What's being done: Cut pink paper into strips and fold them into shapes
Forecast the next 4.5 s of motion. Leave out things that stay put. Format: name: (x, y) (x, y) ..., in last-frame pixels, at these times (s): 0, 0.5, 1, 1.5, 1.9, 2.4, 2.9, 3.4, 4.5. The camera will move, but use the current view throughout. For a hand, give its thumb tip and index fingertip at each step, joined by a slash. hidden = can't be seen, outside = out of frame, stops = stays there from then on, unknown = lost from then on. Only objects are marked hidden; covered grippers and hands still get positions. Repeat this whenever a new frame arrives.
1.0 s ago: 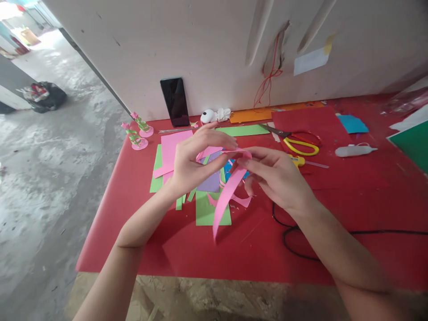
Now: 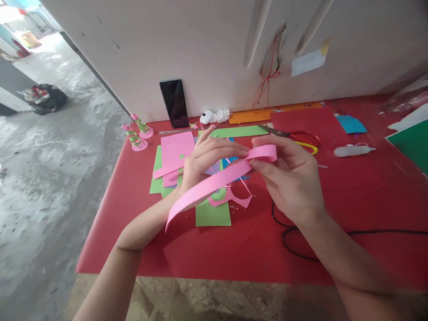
long pink paper strip: (233, 173) (237, 176) (254, 164) (230, 163) (231, 165) (242, 162) (238, 159) stops
left hand: (244, 164)/(249, 160) (238, 157)/(254, 155) (251, 179)/(246, 162) (243, 151)/(237, 154) (244, 151)/(245, 167) (253, 161)/(253, 161) (253, 164)/(246, 164) (243, 155)/(241, 164) (248, 149)/(236, 160)
right hand: (245, 159)/(251, 142) (251, 157)/(259, 145) (245, 163)/(240, 154) (246, 158)/(250, 164) (237, 163)/(248, 176) (245, 155)/(254, 177) (238, 163)/(258, 185) (239, 166)/(260, 188) (241, 173)/(241, 180)

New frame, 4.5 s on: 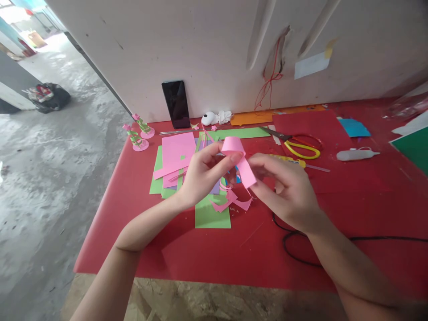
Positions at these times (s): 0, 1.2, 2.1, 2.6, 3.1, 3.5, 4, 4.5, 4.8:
long pink paper strip: (239, 160) (240, 164) (264, 181) (258, 182) (258, 189) (258, 193) stops
left hand: (249, 152)/(237, 162) (242, 164)/(241, 159) (245, 163)/(248, 162) (236, 165)/(239, 159) (234, 189)/(252, 167) (240, 182)/(242, 173) (235, 172)/(235, 162) (250, 184)/(245, 177) (241, 173)/(240, 172)
right hand: (242, 175)/(241, 183) (236, 170)/(238, 175) (256, 166)/(271, 180) (243, 168)/(245, 177) (236, 174)/(241, 183) (235, 181)/(240, 187) (242, 183)/(252, 192) (239, 181)/(251, 196) (242, 183)/(257, 198)

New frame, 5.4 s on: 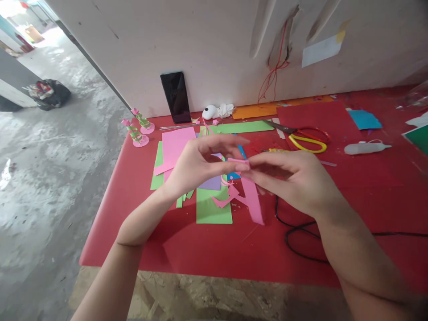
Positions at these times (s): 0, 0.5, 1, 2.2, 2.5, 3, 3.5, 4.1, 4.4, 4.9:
long pink paper strip: (248, 185) (248, 179) (265, 172) (247, 177) (248, 176) (244, 178) (240, 176) (244, 179) (246, 184) (246, 188)
left hand: (253, 165)/(250, 150) (247, 164)/(251, 161) (250, 174)/(264, 178) (253, 159)/(249, 160) (255, 153)/(249, 159) (259, 164)/(247, 163) (252, 155)/(243, 156) (257, 158)/(245, 159) (265, 177)/(238, 184) (262, 181)/(222, 188)
right hand: (236, 172)/(234, 173) (245, 172)/(242, 165) (256, 175)/(260, 163) (249, 160)/(252, 160) (250, 157)/(252, 155) (247, 158)/(246, 154) (242, 158)/(245, 170) (246, 163)/(254, 187) (253, 163)/(270, 192) (250, 163)/(278, 186)

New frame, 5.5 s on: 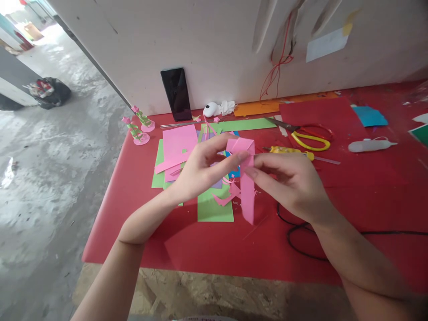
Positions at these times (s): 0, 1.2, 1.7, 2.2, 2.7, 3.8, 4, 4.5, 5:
long pink paper strip: (247, 174) (264, 194) (263, 199) (268, 179) (254, 176) (255, 188) (254, 190) (261, 196) (258, 192)
left hand: (261, 154)/(236, 164) (265, 175)/(249, 177) (267, 167)/(247, 181) (267, 171)/(261, 179) (260, 170)/(255, 178) (261, 184)/(246, 190) (262, 185)/(244, 191) (265, 183)/(243, 197) (269, 175)/(247, 192)
right hand: (244, 168)/(268, 187) (251, 178)/(296, 192) (251, 186)/(290, 203) unknown

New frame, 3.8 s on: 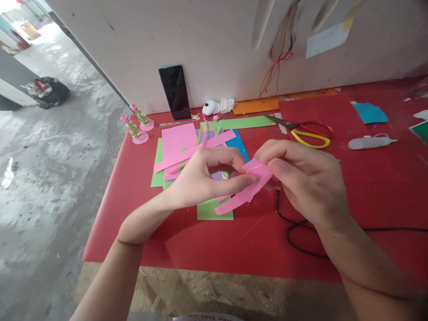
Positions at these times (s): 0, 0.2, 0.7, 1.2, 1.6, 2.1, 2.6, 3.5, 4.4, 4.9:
long pink paper strip: (253, 185) (253, 188) (260, 194) (257, 190) (258, 193) (255, 185) (260, 181) (259, 186) (259, 198) (262, 195)
left hand: (260, 182)/(245, 188) (261, 183)/(243, 189) (264, 180)/(241, 195) (268, 173)/(246, 190) (260, 167)/(250, 188) (263, 159)/(243, 184) (263, 161)/(245, 180) (245, 147)/(246, 164) (265, 184)/(243, 179) (267, 167)/(240, 176)
right hand: (261, 154)/(261, 178) (257, 161)/(266, 183) (264, 163)/(267, 187) (254, 158)/(265, 181) (256, 159)/(270, 181) (260, 148)/(265, 175) (263, 159)/(262, 184) (248, 167)/(275, 185) (249, 182)/(285, 201) (251, 179)/(276, 197)

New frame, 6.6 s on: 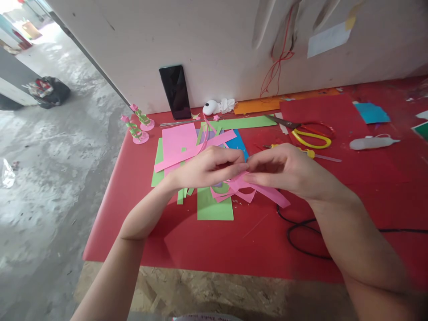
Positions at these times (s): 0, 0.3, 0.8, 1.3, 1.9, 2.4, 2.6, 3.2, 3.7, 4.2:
long pink paper strip: (255, 184) (255, 183) (257, 179) (257, 178) (257, 171) (258, 172) (259, 173) (256, 173) (258, 172) (253, 170)
left hand: (249, 166)/(223, 174) (249, 164)/(225, 174) (242, 163)/(225, 172) (245, 155)/(232, 169) (253, 168)/(253, 172) (257, 171)/(260, 175) (257, 174)/(259, 176) (256, 172)/(254, 177) (255, 171)/(256, 174) (251, 168)/(251, 172)
right hand: (244, 177)/(242, 183) (244, 175)/(241, 181) (246, 168)/(247, 175) (246, 169)/(250, 176) (257, 165)/(252, 184) (258, 168)/(256, 188) (257, 168)/(255, 188) (257, 168)/(250, 189) (255, 167)/(256, 187) (253, 165)/(252, 186)

